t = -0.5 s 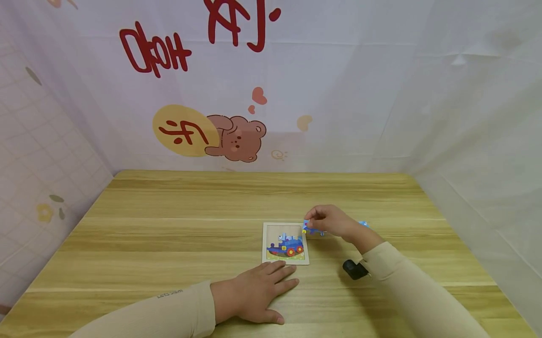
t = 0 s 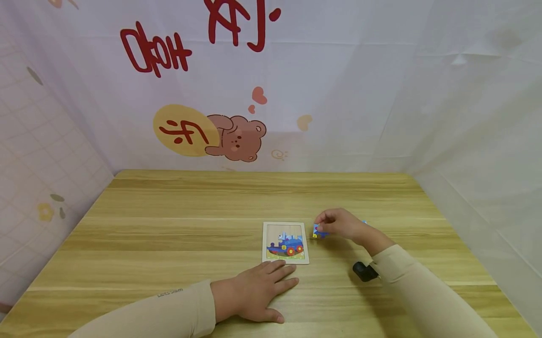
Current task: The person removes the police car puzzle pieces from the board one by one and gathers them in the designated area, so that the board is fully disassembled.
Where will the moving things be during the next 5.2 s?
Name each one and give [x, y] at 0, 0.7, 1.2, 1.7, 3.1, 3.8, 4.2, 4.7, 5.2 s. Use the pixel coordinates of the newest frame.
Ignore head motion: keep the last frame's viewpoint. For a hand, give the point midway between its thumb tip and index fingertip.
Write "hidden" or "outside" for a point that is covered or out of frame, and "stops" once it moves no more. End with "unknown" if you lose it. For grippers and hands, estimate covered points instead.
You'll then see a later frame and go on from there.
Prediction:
blue puzzle piece with yellow edge: [319, 233] [326, 242] stops
right hand: [316, 229] [322, 239] [322, 243] [322, 244] [322, 245] [309, 223] [295, 226] [285, 235] [282, 238]

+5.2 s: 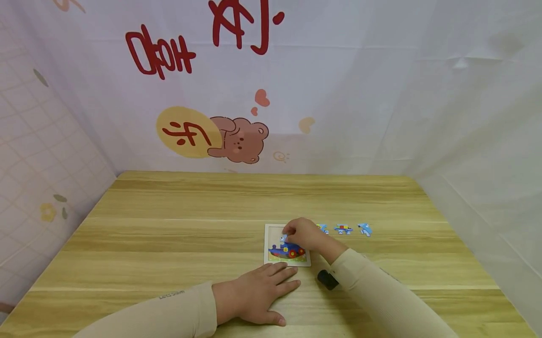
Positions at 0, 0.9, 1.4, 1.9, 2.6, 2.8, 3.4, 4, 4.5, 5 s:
blue puzzle piece with cartoon eyes: [286, 243] [286, 243] [286, 243] [285, 243] [287, 242] [288, 240] [318, 228] [340, 240] [348, 247] [349, 248]
right hand: [284, 240] [283, 240] [285, 240] [285, 238] [286, 237] [287, 234] [315, 221] [338, 232] [345, 241] [345, 242]

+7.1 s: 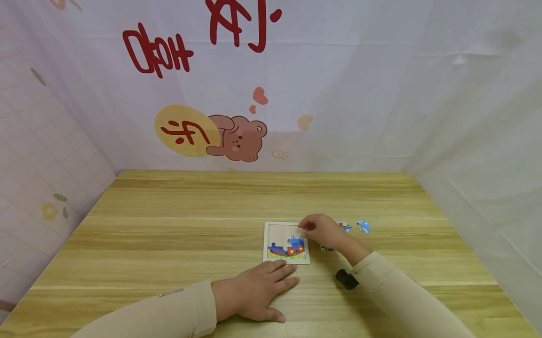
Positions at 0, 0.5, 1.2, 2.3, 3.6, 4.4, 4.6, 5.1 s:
blue puzzle piece with vehicle rear: [296, 241] [296, 241] [296, 241] [296, 241] [319, 233] [348, 232] [356, 233] [366, 239]
right hand: [301, 233] [296, 239] [294, 240] [295, 240] [316, 228] [349, 228] [355, 230] [363, 237]

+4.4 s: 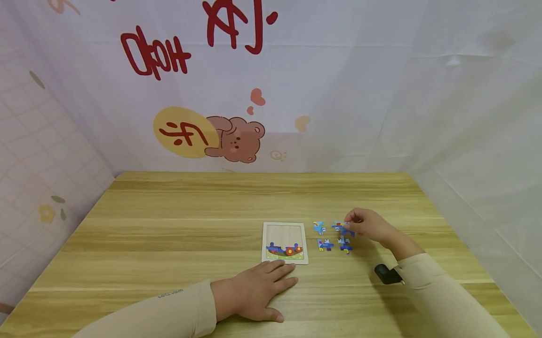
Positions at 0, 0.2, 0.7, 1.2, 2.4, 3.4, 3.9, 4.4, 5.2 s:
blue puzzle piece with vehicle rear: [346, 231] [353, 233] [364, 239] [368, 244] stops
right hand: [346, 227] [352, 229] [361, 236] [365, 243] [365, 245] [328, 221] [295, 225] [281, 238] [274, 250]

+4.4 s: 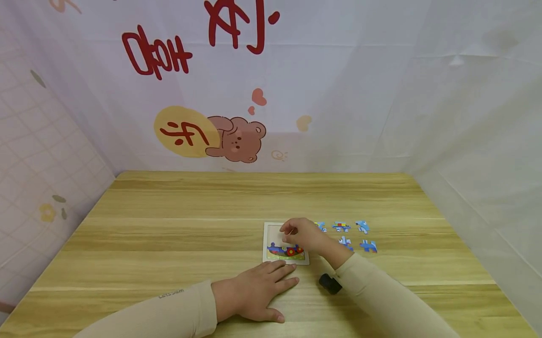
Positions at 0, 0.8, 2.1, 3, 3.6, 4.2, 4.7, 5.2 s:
yellow and blue corner puzzle piece: [274, 252] [273, 251] [284, 243] [319, 249] [327, 260] [330, 264] stops
right hand: [282, 238] [275, 250] [284, 238] [319, 244] [328, 256] stops

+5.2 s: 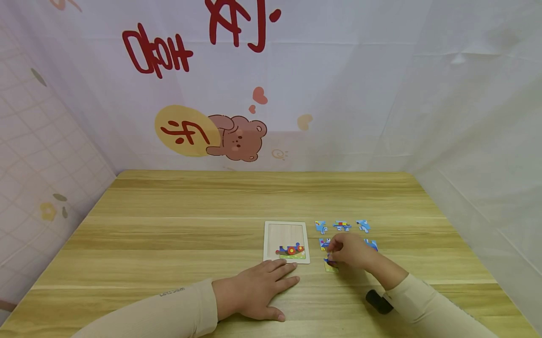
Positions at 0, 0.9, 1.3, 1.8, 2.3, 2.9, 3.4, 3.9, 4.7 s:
puzzle piece with red wheel: [286, 252] [286, 252] [286, 252] [284, 252] [285, 252] [284, 252] [286, 250] [300, 242] [339, 248]
right hand: [329, 259] [294, 244] [285, 250] [284, 254] [284, 253] [284, 253] [285, 249] [300, 239] [338, 246]

